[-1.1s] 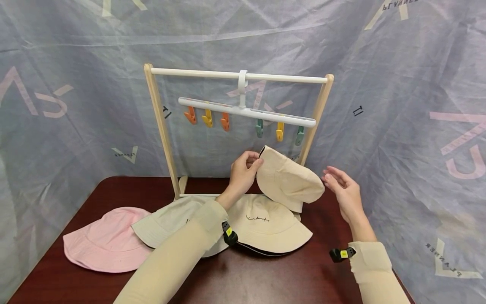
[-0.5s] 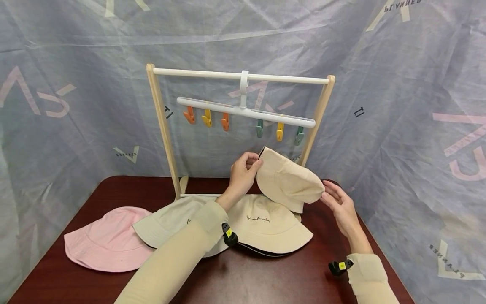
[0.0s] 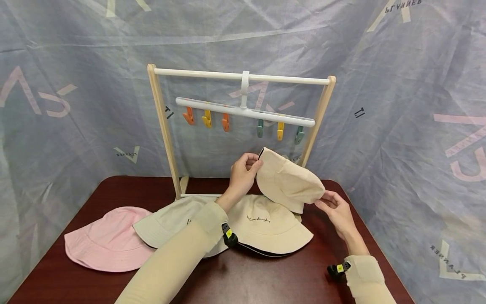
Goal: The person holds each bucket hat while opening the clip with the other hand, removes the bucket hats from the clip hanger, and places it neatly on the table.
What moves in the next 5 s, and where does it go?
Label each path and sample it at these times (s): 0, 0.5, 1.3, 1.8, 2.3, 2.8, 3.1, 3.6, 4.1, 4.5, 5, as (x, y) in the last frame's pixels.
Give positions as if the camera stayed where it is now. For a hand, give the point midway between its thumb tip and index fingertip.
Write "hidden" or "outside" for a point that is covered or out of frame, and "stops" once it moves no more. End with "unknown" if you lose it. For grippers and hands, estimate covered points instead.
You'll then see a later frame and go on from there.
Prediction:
plain cream bucket hat: (290, 180) (290, 180) (293, 179) (302, 182) (309, 192) (317, 202) (320, 208) (323, 213) (323, 218) (323, 221) (319, 225)
left hand: (262, 160) (261, 160) (260, 160) (264, 168) (269, 185) (277, 203) (281, 213) (286, 224) (291, 232) (291, 236) (290, 238)
right hand: (318, 198) (315, 199) (324, 189) (339, 182) (347, 181) (349, 183) (346, 186) (343, 190) (341, 196) (340, 198) (336, 201)

